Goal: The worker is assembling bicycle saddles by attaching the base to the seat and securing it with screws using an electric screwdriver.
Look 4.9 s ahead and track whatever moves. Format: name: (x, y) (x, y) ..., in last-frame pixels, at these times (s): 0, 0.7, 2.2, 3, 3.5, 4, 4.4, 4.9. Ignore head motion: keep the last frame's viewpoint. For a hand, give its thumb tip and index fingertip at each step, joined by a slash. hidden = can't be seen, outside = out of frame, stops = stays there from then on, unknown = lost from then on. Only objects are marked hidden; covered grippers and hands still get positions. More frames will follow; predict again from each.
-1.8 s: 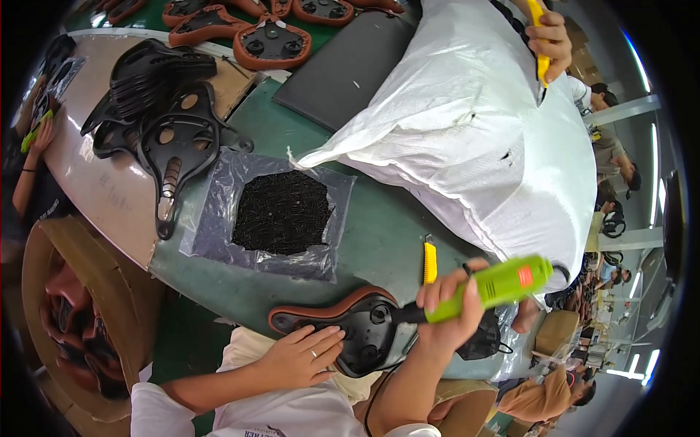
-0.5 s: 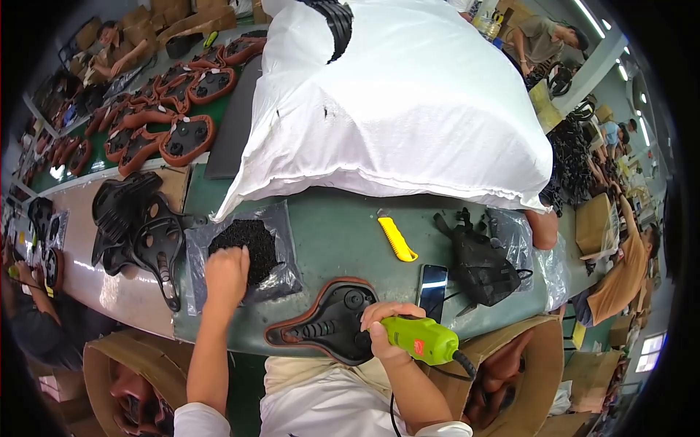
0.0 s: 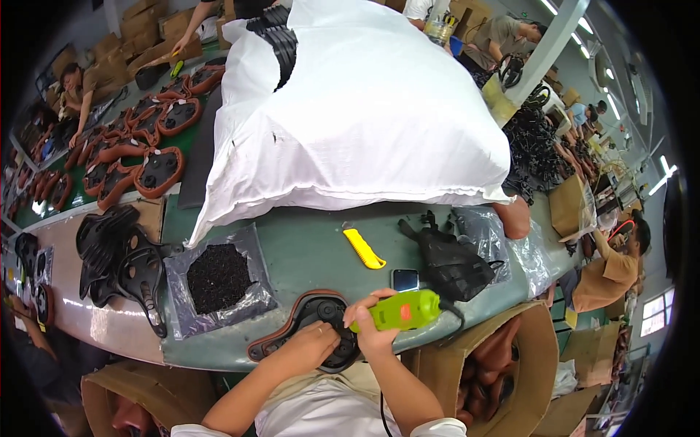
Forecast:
green electric screwdriver: (398, 312) (420, 315) (397, 349) (406, 339) (411, 333) (415, 322) (408, 305) (380, 318)
left hand: (339, 347)/(335, 343) (343, 345)/(335, 340) (243, 279)/(237, 279) (228, 282)/(224, 284) (328, 343)/(322, 336) (295, 310)/(284, 302) (229, 286)/(225, 285) (229, 278)/(226, 281)
right hand: (356, 311)/(377, 296) (380, 312)/(397, 294) (343, 342)/(366, 321) (352, 331)/(377, 312) (359, 335)/(383, 309) (363, 319)/(390, 300) (358, 299)/(380, 285) (336, 313)/(350, 296)

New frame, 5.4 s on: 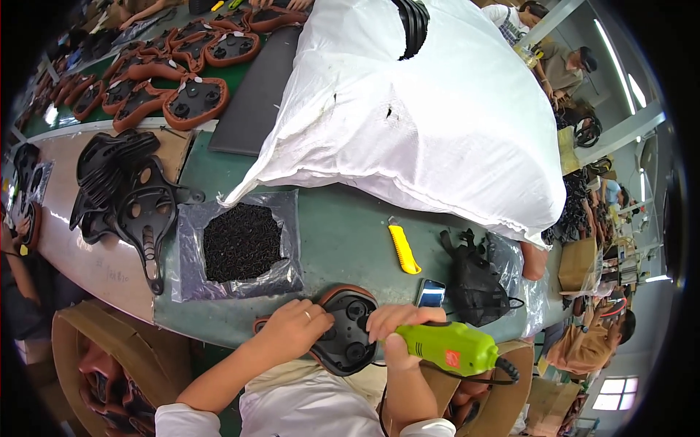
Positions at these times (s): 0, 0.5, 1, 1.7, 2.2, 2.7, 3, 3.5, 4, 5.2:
green electric screwdriver: (443, 345) (435, 349) (418, 322) (394, 331) (434, 380) (420, 413) (399, 414) (393, 413) (399, 421) hidden
brown saddle with black base: (331, 329) (326, 329) (313, 328) (314, 330) (318, 336) (324, 334) (323, 335) (321, 330) (330, 342) hidden
left hand: (326, 329)/(322, 325) (325, 331)/(323, 309) (251, 247)/(248, 250) (338, 339)/(331, 335) (336, 356)/(334, 346) (339, 375)/(347, 335) (339, 376)/(347, 337) (337, 369)/(346, 333) (323, 353)/(323, 312) (298, 309)/(288, 306)
right hand: (376, 339)/(408, 317) (379, 341)/(409, 317) (369, 308)/(400, 290) (346, 320)/(371, 301) (386, 376)/(413, 345) (376, 402)/(402, 379) (356, 396)/(383, 378) (343, 393)/(362, 380) (343, 416)/(355, 406) (344, 306)/(361, 272)

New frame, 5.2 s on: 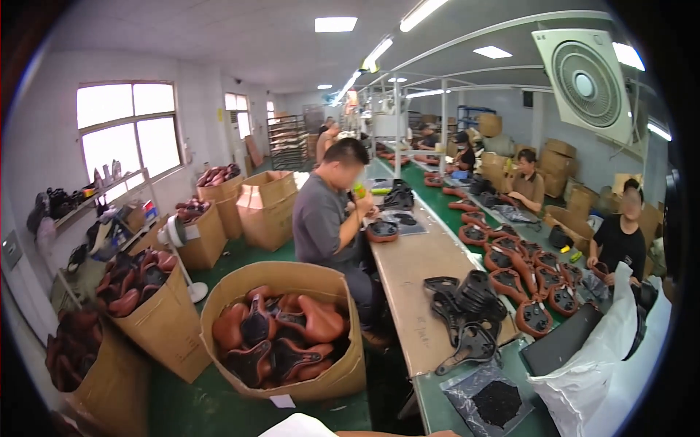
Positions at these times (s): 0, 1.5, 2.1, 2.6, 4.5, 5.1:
yellow utility knife: outside outside outside outside (600, 376) (562, 413)
large white woven sack: (602, 377) (602, 377) (602, 377) (630, 380) (627, 381) (622, 387)
left hand: outside outside outside (613, 354)/(620, 354) (586, 361)/(588, 358) (541, 368)/(544, 363)
right hand: outside outside outside outside (583, 398)/(601, 380) (548, 426)/(565, 413)

